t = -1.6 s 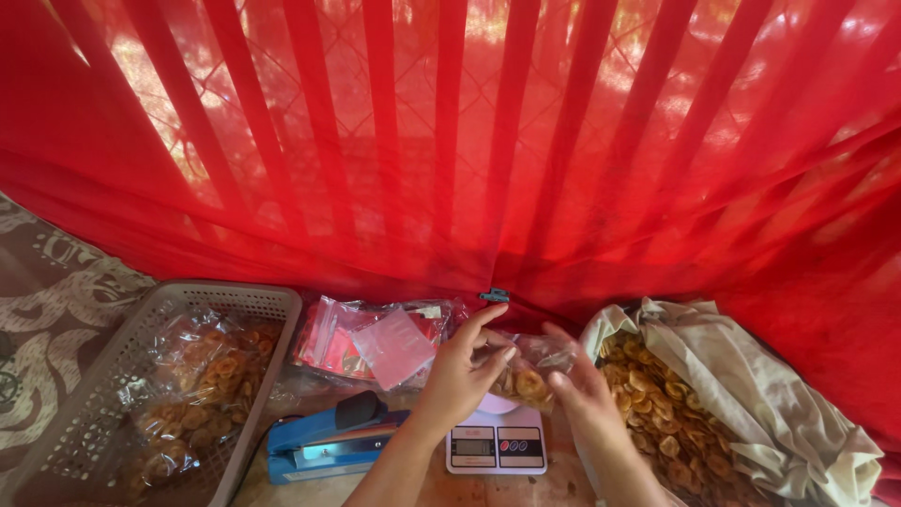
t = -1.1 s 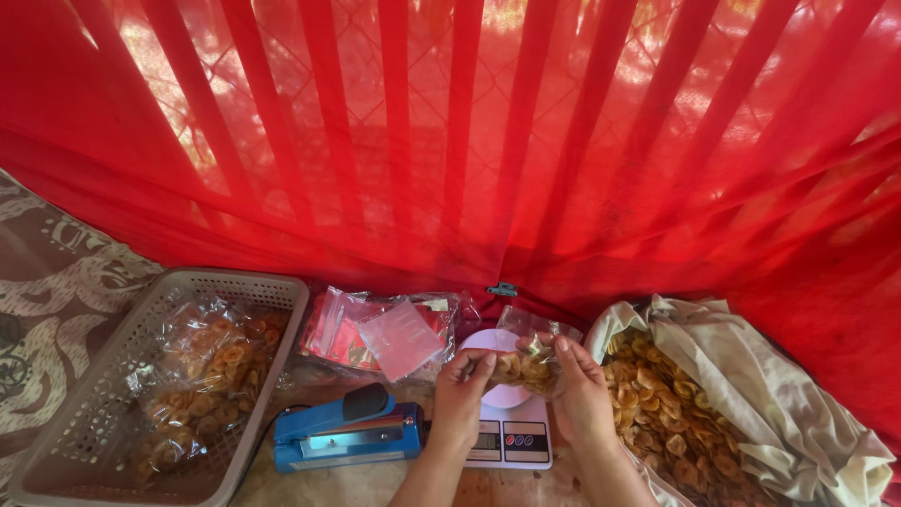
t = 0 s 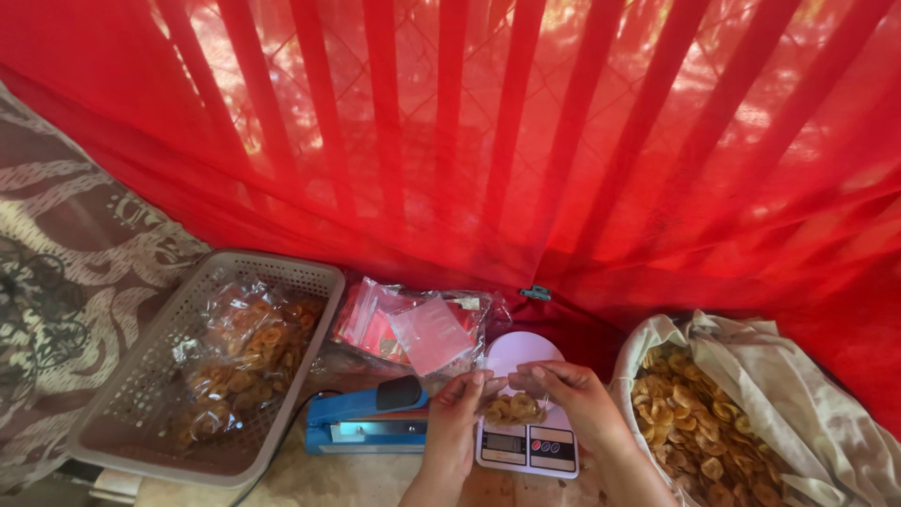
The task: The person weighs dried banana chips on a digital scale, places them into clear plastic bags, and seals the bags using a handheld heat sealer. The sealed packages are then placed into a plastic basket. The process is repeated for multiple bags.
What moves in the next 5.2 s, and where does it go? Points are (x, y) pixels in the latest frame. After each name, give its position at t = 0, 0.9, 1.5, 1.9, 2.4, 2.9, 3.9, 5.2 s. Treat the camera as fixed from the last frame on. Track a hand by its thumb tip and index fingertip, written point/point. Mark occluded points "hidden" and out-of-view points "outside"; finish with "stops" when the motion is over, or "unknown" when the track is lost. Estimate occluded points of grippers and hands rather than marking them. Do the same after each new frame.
clear plastic bag of banana chips: (512, 404) (376, 454) (372, 444) (359, 452) stops
left hand: (476, 379)/(487, 374) (359, 455)/(358, 434) (372, 452)/(358, 434) (370, 450)/(359, 433) (375, 447)/(341, 431) (384, 448)/(341, 430) (381, 445)/(334, 428) (381, 441)/(360, 434)
right hand: (538, 371)/(521, 370) (384, 451)/(361, 449) (405, 447)/(384, 411) (371, 430)/(345, 397) (375, 441)/(340, 421) (381, 436)/(348, 419) (394, 424)/(375, 403) (409, 427)/(393, 408)

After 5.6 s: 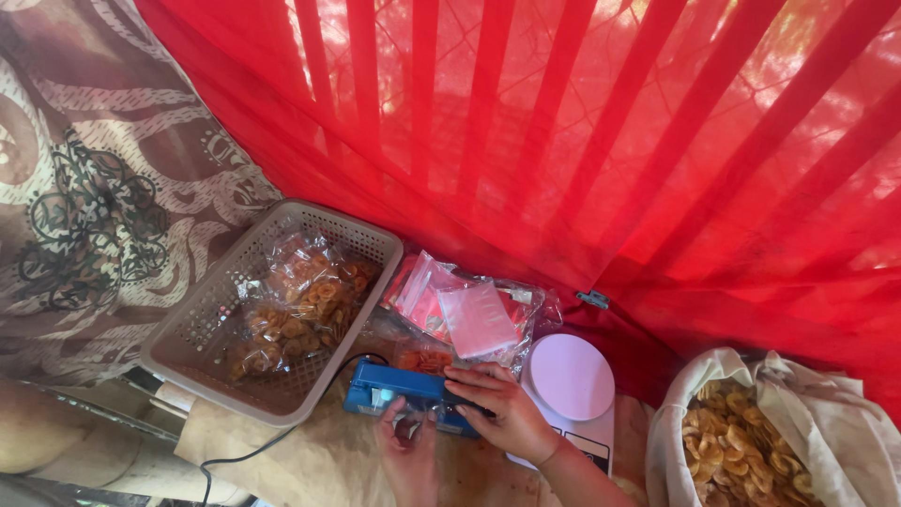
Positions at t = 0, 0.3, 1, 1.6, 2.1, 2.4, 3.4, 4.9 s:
clear plastic bag of banana chips: (410, 421) (413, 416) (412, 420) (417, 420) (419, 422) (418, 418) (597, 418) (330, 271)
left hand: (432, 416)/(403, 400) (434, 412)/(404, 396) (435, 413)/(401, 398) (417, 406)/(425, 411) (424, 408)/(431, 416) (423, 407)/(431, 414) (596, 393)/(591, 374) (358, 250)/(318, 222)
right hand: (464, 411)/(448, 384) (455, 401)/(436, 373) (462, 415)/(443, 384) (457, 408)/(450, 387) (459, 406)/(450, 387) (462, 407)/(449, 383) (590, 437)/(581, 415) (542, 406)/(538, 388)

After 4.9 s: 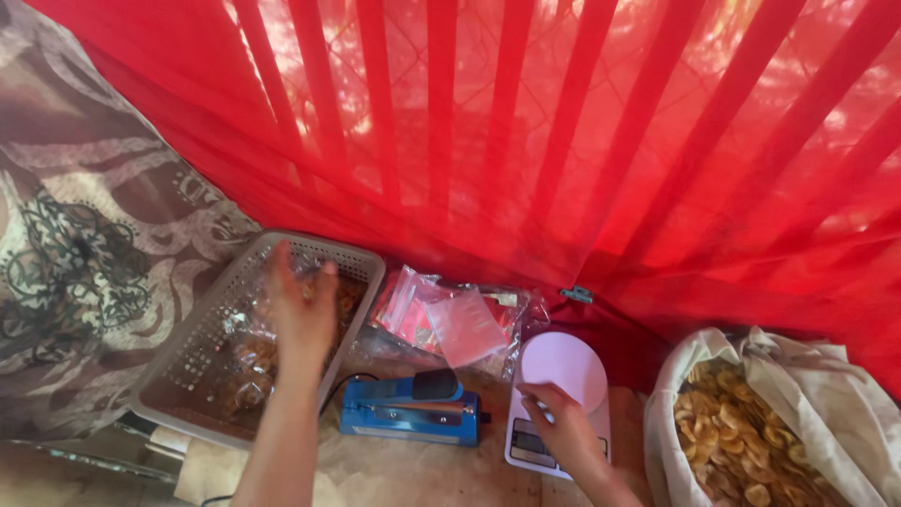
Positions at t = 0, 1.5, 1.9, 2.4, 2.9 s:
clear plastic bag of banana chips: (307, 289) (360, 279) stops
empty clear plastic bag: hidden (632, 403) (592, 420) (626, 404) (666, 399)
left hand: (333, 266)/(292, 242) (592, 407)/(598, 407) (592, 412)/(579, 423) (614, 446)/(630, 429) (664, 422)/(690, 393)
right hand: (527, 405)/(522, 388) (674, 392)/(670, 381) (585, 435)/(607, 417) (653, 443)/(640, 407) (741, 466)/(723, 437)

